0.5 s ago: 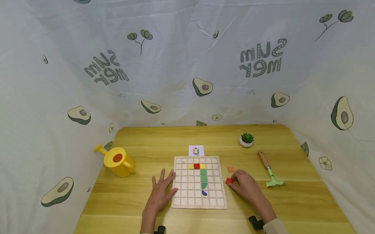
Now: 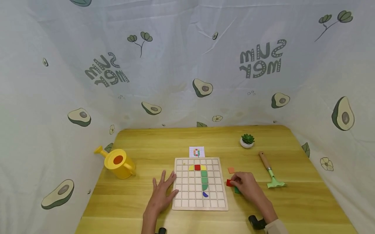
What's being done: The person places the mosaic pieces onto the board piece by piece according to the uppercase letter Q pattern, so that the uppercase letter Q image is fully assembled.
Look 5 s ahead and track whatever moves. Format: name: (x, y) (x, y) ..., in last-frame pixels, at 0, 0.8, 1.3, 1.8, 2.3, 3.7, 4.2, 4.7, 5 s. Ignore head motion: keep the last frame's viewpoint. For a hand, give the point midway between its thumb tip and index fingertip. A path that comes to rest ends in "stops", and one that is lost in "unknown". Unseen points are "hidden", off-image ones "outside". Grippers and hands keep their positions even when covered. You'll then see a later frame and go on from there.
red square mosaic piece: (230, 183) (209, 183) (203, 186) (199, 187) stops
right hand: (237, 184) (216, 182) (210, 185) (206, 187) (207, 187) (209, 193) (234, 190) (240, 192) (242, 192)

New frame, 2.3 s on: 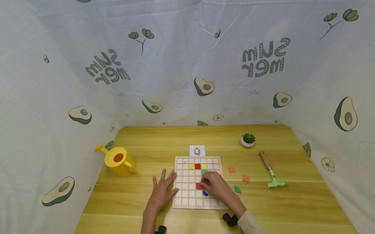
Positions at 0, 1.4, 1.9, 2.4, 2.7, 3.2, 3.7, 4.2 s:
green quarter-circle mosaic piece: (237, 189) (237, 189) (237, 189) (238, 189) (238, 188) (240, 187) (228, 183) (213, 181)
right hand: (207, 187) (209, 192) (234, 190) (241, 191) (242, 191) (245, 189) (235, 183) (219, 179)

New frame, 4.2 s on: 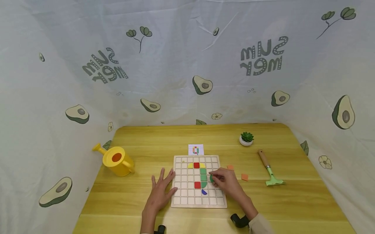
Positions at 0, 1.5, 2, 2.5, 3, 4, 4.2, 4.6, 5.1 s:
green quarter-circle mosaic piece: (212, 179) (191, 185) stops
right hand: (217, 177) (196, 185) (196, 187) (197, 187) (209, 180) (238, 169) stops

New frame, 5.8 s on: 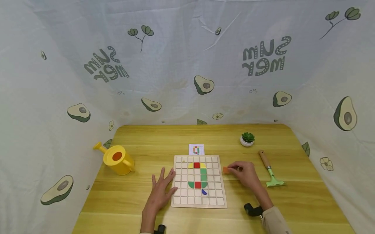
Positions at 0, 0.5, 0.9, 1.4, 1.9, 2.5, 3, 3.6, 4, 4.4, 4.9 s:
orange square mosaic piece: (226, 170) (208, 172) (197, 176) (192, 178) stops
right hand: (235, 170) (216, 172) (205, 175) (200, 178) (198, 178) (198, 179) (198, 176) (222, 171) (239, 171) (247, 175) (251, 177)

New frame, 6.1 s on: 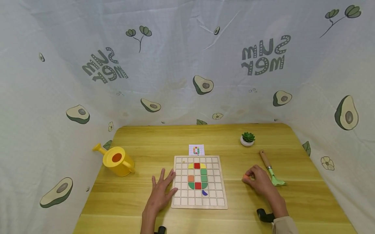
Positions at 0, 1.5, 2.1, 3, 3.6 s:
orange square mosaic piece: (246, 178) (237, 172) (219, 167) (197, 170) (191, 172)
right hand: (253, 180) (245, 170) (227, 166) (204, 168) (197, 171)

